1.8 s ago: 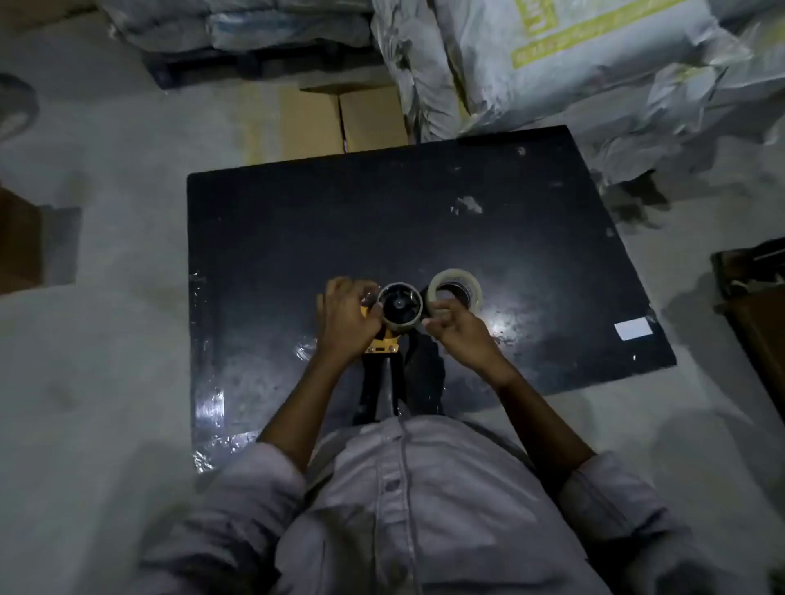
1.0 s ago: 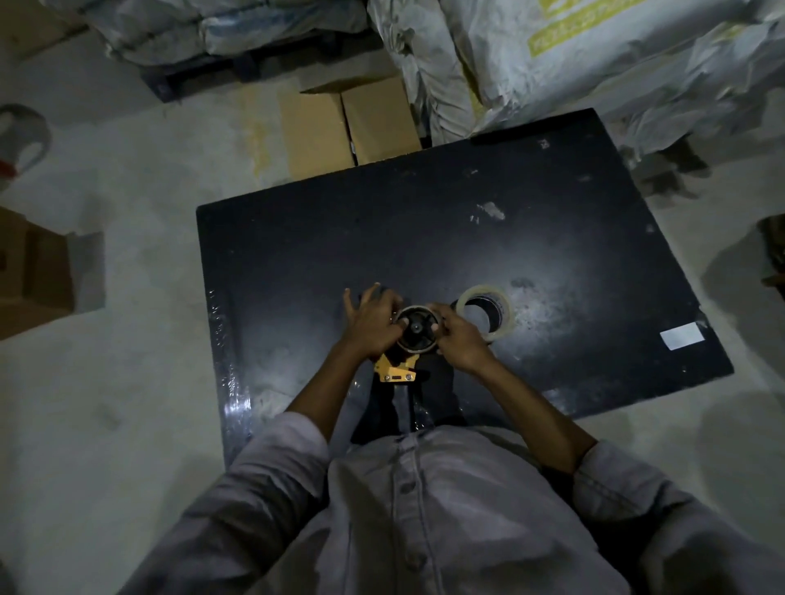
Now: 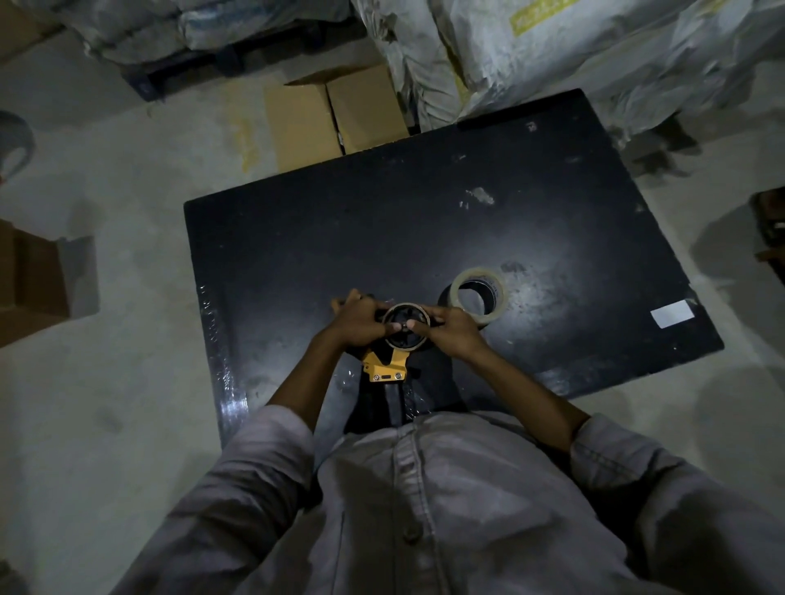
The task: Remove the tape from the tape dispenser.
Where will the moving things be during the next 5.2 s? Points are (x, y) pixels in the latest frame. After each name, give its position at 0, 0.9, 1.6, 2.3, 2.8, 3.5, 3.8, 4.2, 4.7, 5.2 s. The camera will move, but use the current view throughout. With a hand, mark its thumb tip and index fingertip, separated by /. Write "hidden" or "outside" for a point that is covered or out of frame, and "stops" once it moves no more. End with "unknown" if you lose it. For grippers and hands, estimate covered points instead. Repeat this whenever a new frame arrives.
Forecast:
left hand: (400, 321)/(394, 317) (400, 333)/(394, 316) (400, 326)/(392, 309) (402, 329)/(381, 309) (399, 328)/(379, 308) (389, 331)/(390, 320) (383, 343)/(387, 322) (372, 333)/(385, 322) (363, 333)/(386, 324) (420, 363)/(377, 317)
right hand: (408, 318)/(410, 309) (408, 322)/(420, 314) (409, 323)/(420, 313) (402, 326)/(424, 318) (405, 324)/(432, 314) (409, 334)/(413, 312) (418, 316)/(412, 320) (425, 313)/(420, 321) (422, 313)/(417, 318) (407, 356)/(392, 296)

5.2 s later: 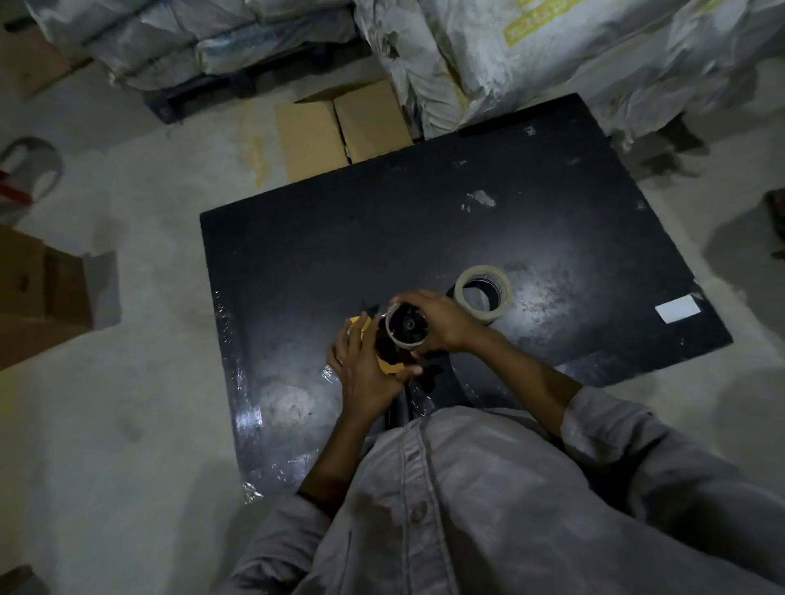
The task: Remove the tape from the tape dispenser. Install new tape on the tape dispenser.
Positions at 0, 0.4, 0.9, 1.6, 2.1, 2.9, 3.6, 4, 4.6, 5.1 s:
yellow and black tape dispenser: (385, 352) (393, 351) (392, 351) (394, 348) (393, 348) (391, 348) (402, 349) stops
empty cardboard tape core: (407, 323) (404, 337) (405, 349) (411, 343) (410, 344) (403, 342) (356, 153) (332, 184) stops
left hand: (424, 360)/(383, 316) (411, 366)/(393, 364) (409, 366)/(389, 364) (417, 365)/(395, 360) (416, 362)/(396, 349) (408, 360)/(394, 336) (407, 326)/(389, 302) (396, 312)/(377, 288) (400, 318)/(380, 293) (404, 310)/(390, 288)
right hand: (412, 354)/(397, 296) (424, 351)/(395, 302) (430, 355)/(395, 311) (399, 347)/(419, 315) (410, 307)/(418, 314) (422, 291)/(428, 311) (431, 291)/(429, 301) (444, 274)/(441, 284) (454, 319)/(489, 259) (450, 317)/(476, 259)

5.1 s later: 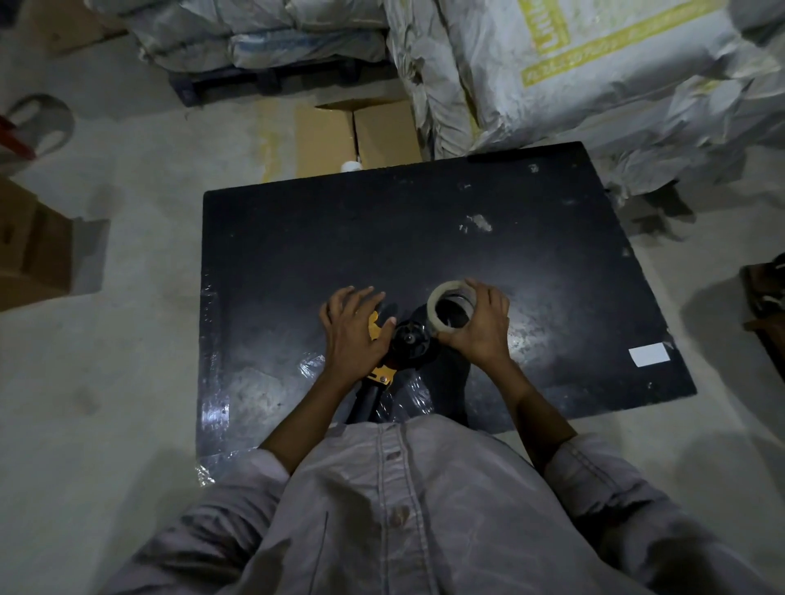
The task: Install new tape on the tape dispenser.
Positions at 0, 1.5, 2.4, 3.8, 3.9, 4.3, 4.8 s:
full roll of clear tape: (454, 308) (415, 318) (429, 363) (410, 335) stops
left hand: (390, 314)/(380, 292) (401, 329)/(399, 317) (405, 361)/(396, 345) (388, 338)/(386, 334) (389, 337)/(385, 330) (389, 330)/(378, 312) (390, 328)/(384, 317)
right hand: (433, 328)/(467, 277) (426, 299)/(450, 271) (413, 347)/(424, 322) (428, 328)/(433, 302) (427, 329)/(432, 305) (428, 324)/(431, 316) (431, 325)/(432, 318)

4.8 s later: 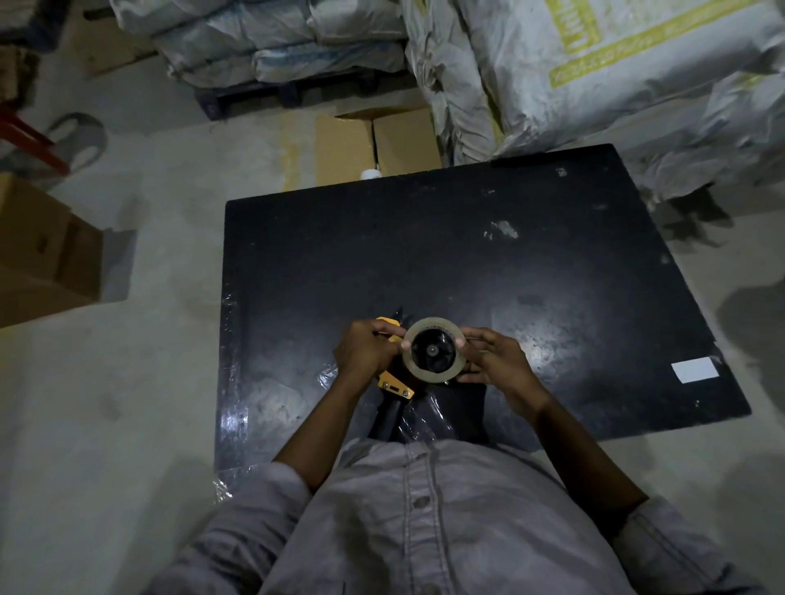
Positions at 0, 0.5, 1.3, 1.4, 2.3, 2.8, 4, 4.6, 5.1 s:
left hand: (413, 339)/(407, 327) (414, 339)/(406, 329) (406, 337)/(402, 334) (405, 341)/(402, 335) (405, 340)/(400, 337) (413, 288)/(402, 288) (386, 311)/(375, 316) (387, 312)/(377, 316) (394, 306)/(373, 322)
right hand: (456, 336)/(457, 328) (460, 333)/(459, 325) (452, 316)/(444, 323) (443, 307)/(440, 319) (437, 305)/(441, 313) (425, 294)/(423, 320) (426, 297)/(416, 316) (443, 298)/(432, 319) (436, 313)/(435, 328)

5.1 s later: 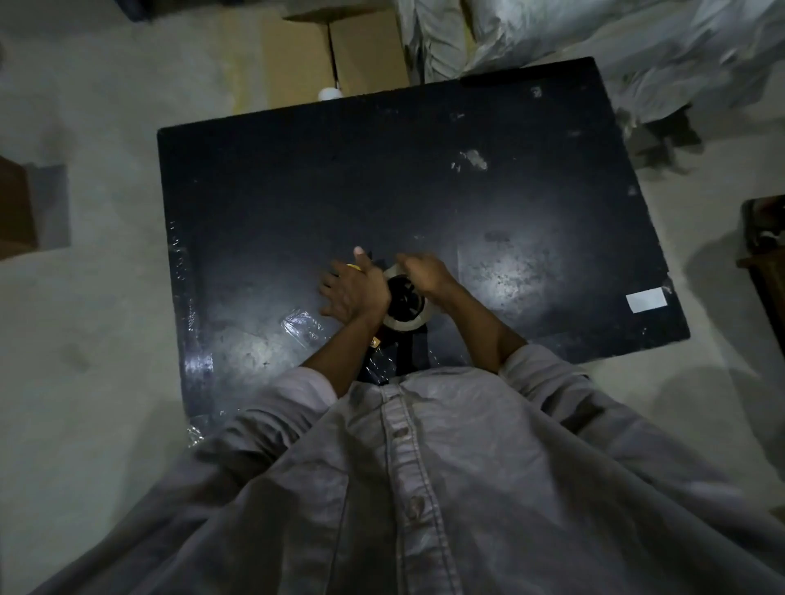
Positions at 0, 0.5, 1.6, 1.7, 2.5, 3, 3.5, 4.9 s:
left hand: (357, 248)/(338, 264) (350, 252)/(343, 268) (337, 249)/(331, 264) (345, 251)/(326, 264) (382, 269)/(365, 241) (383, 267)/(359, 242) (393, 268)/(383, 237) (376, 243)/(372, 233)
right hand: (401, 253)/(400, 269) (417, 267)/(397, 270) (413, 243)/(405, 258) (416, 242)/(408, 258) (423, 255)/(424, 265) (422, 247)/(426, 259) (409, 247)/(412, 265) (410, 243)/(407, 269)

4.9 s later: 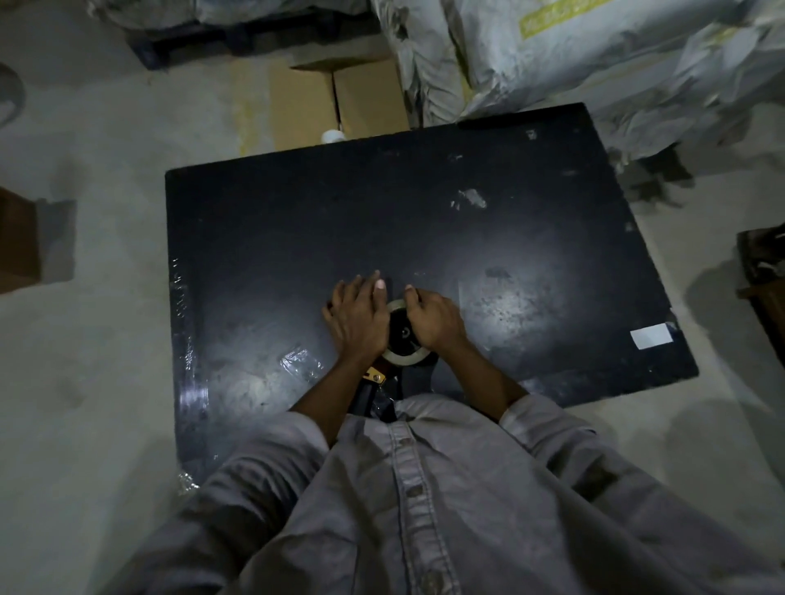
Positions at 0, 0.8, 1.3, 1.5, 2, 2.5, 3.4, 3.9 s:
left hand: (377, 280)/(373, 270) (373, 281)/(364, 269) (373, 285)/(368, 279) (357, 300)/(362, 291) (348, 306)/(353, 302) (389, 281)/(384, 272) (383, 284)/(377, 287) (381, 281)/(372, 292)
right hand: (411, 280)/(408, 305) (415, 284)/(414, 300) (429, 294)/(419, 309) (430, 281)/(424, 291) (423, 275)/(413, 311) (427, 279)/(418, 306) (421, 279)/(417, 302) (416, 276)/(418, 301)

